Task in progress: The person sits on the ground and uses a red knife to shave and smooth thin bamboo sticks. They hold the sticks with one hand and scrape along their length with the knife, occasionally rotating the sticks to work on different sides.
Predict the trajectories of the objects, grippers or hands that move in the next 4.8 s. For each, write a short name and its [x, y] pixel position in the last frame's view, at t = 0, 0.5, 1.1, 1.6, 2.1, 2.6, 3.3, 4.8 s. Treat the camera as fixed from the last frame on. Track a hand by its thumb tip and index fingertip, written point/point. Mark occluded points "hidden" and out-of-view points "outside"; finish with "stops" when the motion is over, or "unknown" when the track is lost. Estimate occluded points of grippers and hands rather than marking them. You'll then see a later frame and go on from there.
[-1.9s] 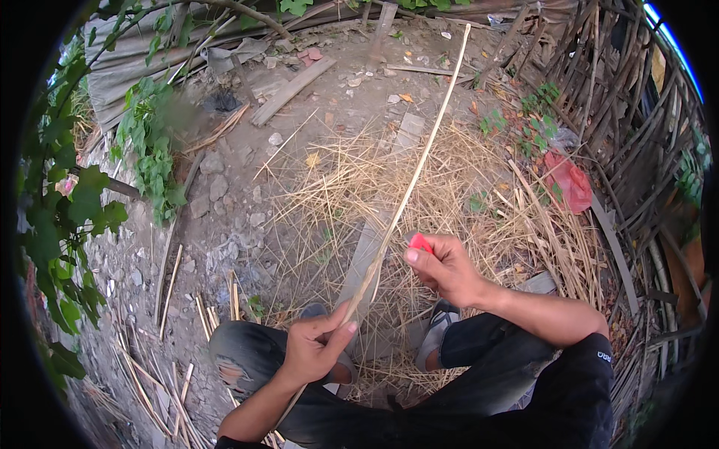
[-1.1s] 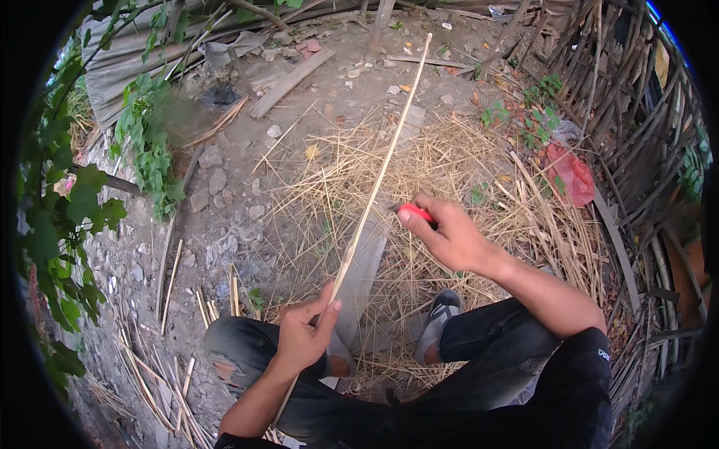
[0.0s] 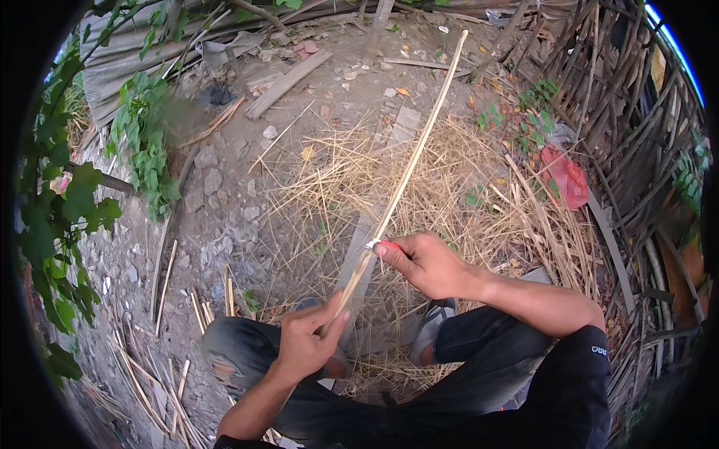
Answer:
red utility knife: [390, 248] [404, 236] [396, 249] [399, 317] [415, 235] [403, 243] [366, 289] [381, 263]
thin pale bamboo strip: [382, 228] [389, 232] [385, 237] [360, 242] [362, 241] [385, 240] [352, 247] [364, 245]
left hand: [345, 316]/[341, 290] [351, 316]/[347, 291] [350, 313]/[347, 289] [340, 305]/[336, 283] [344, 309]/[346, 285] [361, 317]/[356, 279] [344, 302]/[348, 283] [361, 311]/[349, 273]
right hand: [379, 253]/[397, 271] [378, 250]/[390, 261] [380, 258]/[390, 261] [401, 351]/[410, 342] [384, 258]/[389, 252] [373, 260]/[388, 269] [365, 299]/[379, 300] [360, 287]/[364, 287]

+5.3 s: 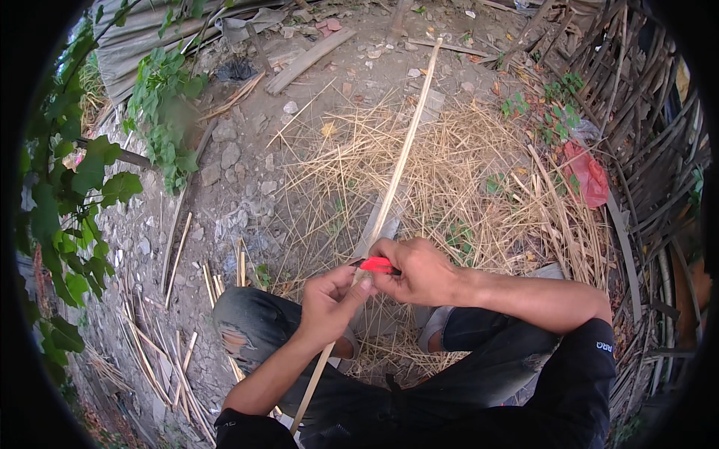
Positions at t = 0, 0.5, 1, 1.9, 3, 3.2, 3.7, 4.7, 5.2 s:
red utility knife: [380, 266] [377, 258] [381, 265] [389, 258] [524, 162] [493, 178] [423, 230] [439, 214] [409, 254]
thin pale bamboo strip: [376, 230] [359, 228] [373, 230] [383, 227] [438, 238] [430, 225] [410, 218] [414, 213] [394, 219]
left hand: [365, 277]/[364, 254] [350, 276]/[348, 249] [355, 280]/[365, 258] [353, 291]/[361, 263] [342, 350]/[350, 325] [342, 343]/[350, 318] [362, 322]/[358, 295] [369, 315]/[376, 286] [363, 300]/[376, 281]
right hand: [377, 282]/[378, 267] [375, 260]/[398, 265] [372, 275]/[395, 271] [381, 270]/[405, 260] [510, 134]/[492, 142] [462, 170]/[461, 189] [390, 250]/[389, 254] [402, 228]/[409, 246] [392, 263]/[409, 263]

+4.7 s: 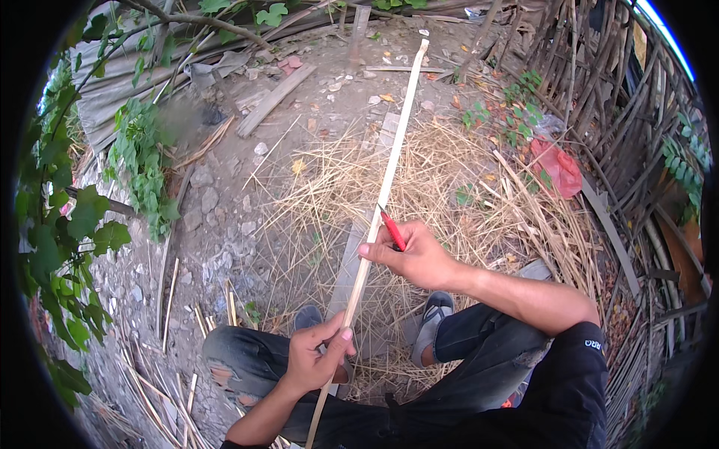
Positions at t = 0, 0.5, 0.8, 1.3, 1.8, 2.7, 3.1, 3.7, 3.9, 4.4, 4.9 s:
red utility knife: [394, 232] [372, 273] [360, 286] [466, 147] [491, 148] [473, 175] [440, 167] [482, 154] [483, 155] [404, 201] [377, 244]
thin pale bamboo strip: [372, 235] [356, 243] [346, 250] [384, 269] [384, 281] [401, 259] [383, 234] [406, 249] [407, 250] [375, 231] [371, 234]
left hand: [346, 334]/[349, 307] [337, 320]/[349, 302] [329, 313]/[346, 299] [331, 360]/[338, 343] [314, 374]/[323, 360] [329, 373]/[336, 355] [321, 361]/[331, 344] [331, 370]/[333, 354] [331, 370]/[335, 356] [338, 333]/[343, 315] [339, 323]/[342, 303]
right hand: [361, 250]/[372, 266] [356, 282]/[376, 281] [352, 299]/[380, 285] [446, 149]/[462, 177] [478, 146]/[491, 163] [453, 151]/[449, 169] [431, 169]/[433, 184] [470, 144]/[478, 169] [467, 150]/[477, 176] [398, 198]/[408, 214] [367, 253]/[383, 261]

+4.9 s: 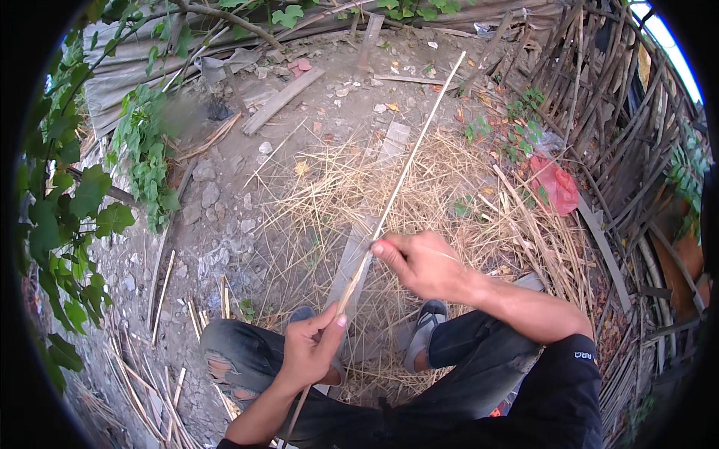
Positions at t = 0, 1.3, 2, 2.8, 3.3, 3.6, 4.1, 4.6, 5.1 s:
red utility knife: [382, 246] [378, 260] [392, 255] [388, 285] [548, 198] [547, 295] [539, 291] [535, 265] [546, 253]
thin pale bamboo strip: [375, 237] [373, 236] [375, 237] [170, 272] hidden hidden hidden hidden hidden
left hand: [340, 321]/[344, 302] [335, 318]/[353, 304] [345, 316]/[348, 297] [179, 352]/[186, 343] [264, 430]/[252, 423] [251, 413]/[242, 402] [316, 376]/[311, 366] [325, 375]/[320, 368] [318, 358]/[313, 350]
right hand: [373, 253]/[386, 263] [370, 242]/[387, 261] [365, 274]/[373, 273] [380, 307]/[387, 288] [526, 194]/[529, 199] [540, 294]/[541, 297] [534, 297]/[540, 296] [533, 268]/[538, 265] [547, 251]/[551, 251]

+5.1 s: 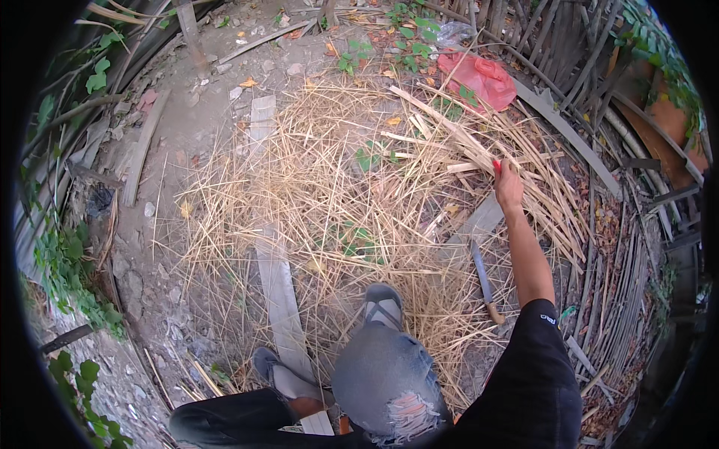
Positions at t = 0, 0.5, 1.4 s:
red utility knife: [497, 168] outside [137, 376]
wide brownish bamboo strip: [494, 168] outside [129, 300]
left hand: [299, 387]/[294, 379] [145, 380]/[138, 369] [106, 288]/[112, 281]
right hand: [497, 166]/[502, 163] outside [163, 415]/[119, 352]

